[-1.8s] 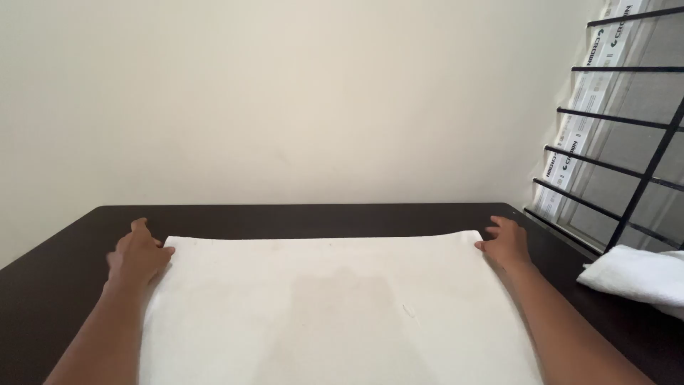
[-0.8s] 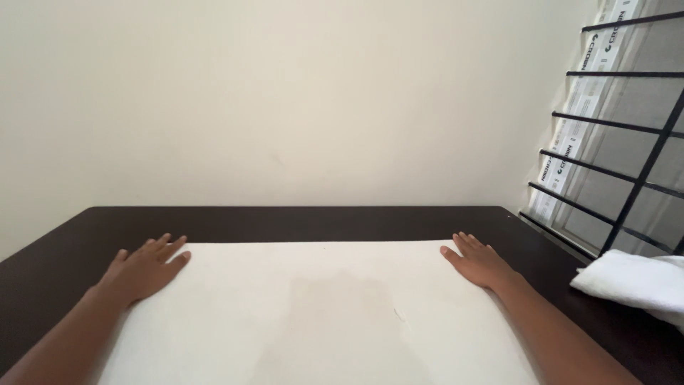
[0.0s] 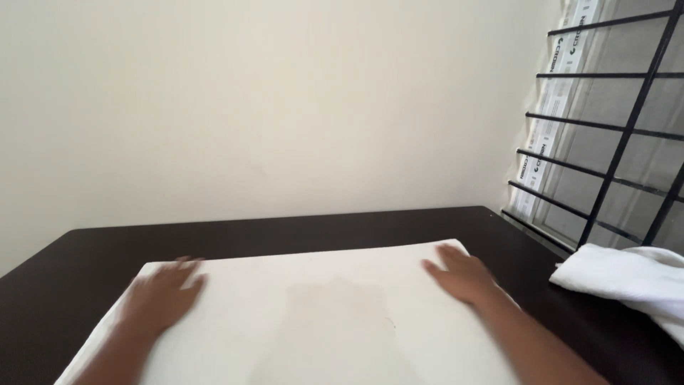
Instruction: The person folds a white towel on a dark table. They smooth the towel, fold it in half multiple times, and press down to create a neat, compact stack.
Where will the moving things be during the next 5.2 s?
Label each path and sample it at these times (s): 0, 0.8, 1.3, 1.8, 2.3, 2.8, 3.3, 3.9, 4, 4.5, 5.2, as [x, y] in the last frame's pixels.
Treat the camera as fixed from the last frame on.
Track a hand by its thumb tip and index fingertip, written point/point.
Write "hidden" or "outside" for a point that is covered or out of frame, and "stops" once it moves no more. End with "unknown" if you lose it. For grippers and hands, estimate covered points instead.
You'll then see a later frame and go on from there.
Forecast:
white towel: [326, 337] [326, 337] [326, 337] [319, 359] [311, 365] [304, 358] [301, 358] [301, 370] [308, 371] [302, 368] [320, 361]
left hand: [201, 280]/[193, 261] outside/[330, 357] outside outside outside outside outside outside outside outside outside
right hand: [425, 262]/[441, 245] [435, 384]/[445, 333] outside outside outside outside outside outside outside outside outside

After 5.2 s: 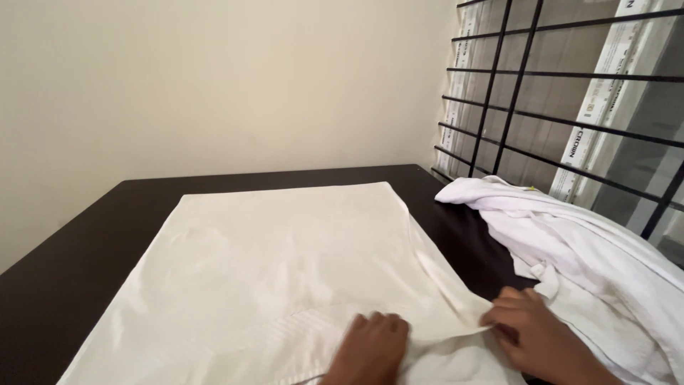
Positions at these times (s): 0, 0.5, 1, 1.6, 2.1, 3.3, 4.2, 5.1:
white towel: [289, 265] [285, 270] [287, 269] [285, 278] [288, 273] [285, 278] [283, 282] [277, 281]
left hand: [396, 352]/[398, 332] outside/[242, 350] [241, 373]/[247, 357] outside outside outside outside outside
right hand: [495, 337]/[484, 324] [406, 354]/[409, 343] outside [262, 381]/[272, 363] [254, 357]/[259, 332] [262, 360]/[257, 332] [263, 360]/[265, 323] outside/[261, 362]

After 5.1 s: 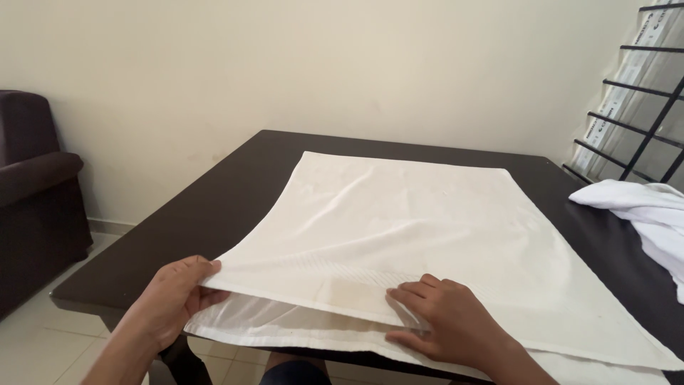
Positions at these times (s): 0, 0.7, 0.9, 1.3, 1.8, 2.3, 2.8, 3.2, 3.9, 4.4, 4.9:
white towel: [404, 235] [406, 234] [409, 236] [409, 241] [408, 245] [405, 250] [405, 252] [403, 250] stops
left hand: [217, 261]/[221, 276] [218, 260]/[218, 275] [216, 262]/[218, 280] [186, 259]/[189, 276] [176, 266]/[185, 284] [168, 281]/[176, 296] [177, 309]/[163, 324] [179, 317]/[164, 334] [190, 294]/[159, 299] [268, 304]/[265, 268] [385, 262]/[382, 233]
right hand: [389, 340]/[388, 298] [636, 360]/[615, 327] outside/[665, 335] outside outside outside outside outside outside [589, 358]/[602, 320] [459, 244]/[473, 228]

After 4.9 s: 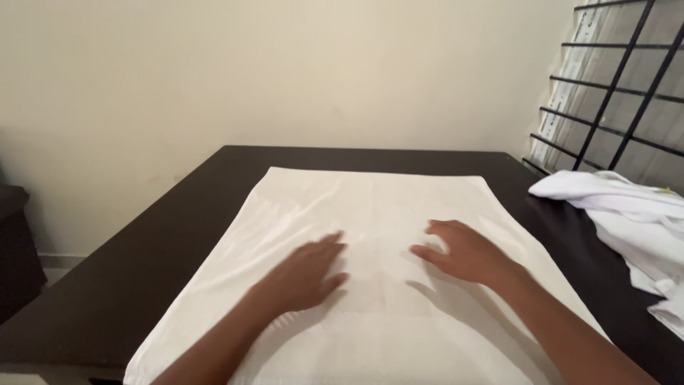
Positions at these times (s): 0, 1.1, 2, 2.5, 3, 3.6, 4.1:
white towel: [374, 257] [374, 257] [363, 239] [376, 232] [371, 239] [375, 251] [374, 251]
left hand: [344, 277]/[341, 247] [277, 221]/[261, 216] [265, 177]/[258, 180] [255, 147]/[256, 153] [254, 161]/[255, 166] [255, 175]/[254, 168] [253, 176]/[249, 158]
right hand: [416, 251]/[430, 233] [430, 223]/[447, 226] [470, 191]/[491, 193] [494, 153]/[491, 159] [485, 164]/[484, 170] [483, 182]/[492, 170] [475, 188]/[489, 170]

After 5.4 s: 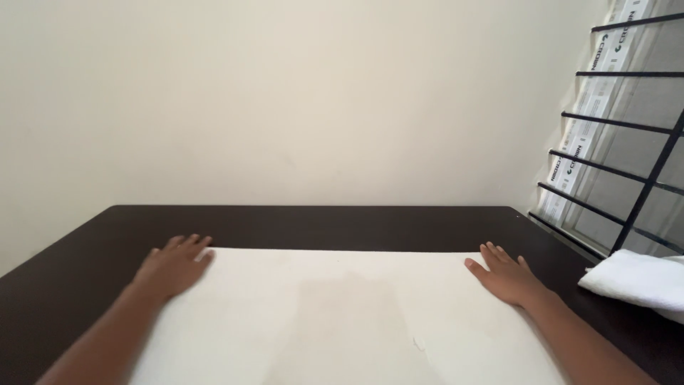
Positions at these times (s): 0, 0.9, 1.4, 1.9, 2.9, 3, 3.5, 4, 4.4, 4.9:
white towel: [347, 340] [347, 340] [347, 340] [347, 340] [347, 340] outside outside outside outside outside
left hand: [210, 253]/[204, 236] [210, 261]/[201, 243] [363, 308]/[357, 286] [153, 327]/[160, 289] outside outside outside outside outside outside
right hand: [464, 261]/[482, 245] [459, 266]/[476, 247] [367, 328]/[381, 283] [487, 331]/[503, 294] outside outside outside outside outside outside

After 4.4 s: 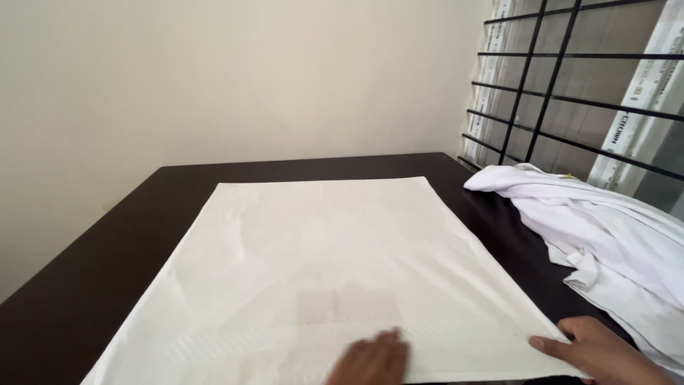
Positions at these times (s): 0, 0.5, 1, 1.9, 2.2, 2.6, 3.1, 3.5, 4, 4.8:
white towel: [329, 262] [332, 262] [331, 262] [328, 267] [321, 268] [319, 248] [318, 248] [319, 243] [326, 265] [327, 270]
left hand: [398, 363]/[396, 346] outside/[141, 369] outside outside/[61, 384] [81, 302]/[89, 308] [137, 233]/[139, 236] [130, 283]/[121, 285] [131, 271]/[116, 257] [122, 314]/[118, 307] [166, 272]/[153, 289]
right hand: [529, 341]/[564, 355] [531, 335]/[555, 345] [559, 340]/[567, 323] [578, 312]/[568, 299] [535, 253]/[526, 258] [468, 213]/[470, 222] [500, 269]/[502, 274] [491, 245]/[489, 245] [510, 283]/[515, 290] [478, 264]/[497, 266]

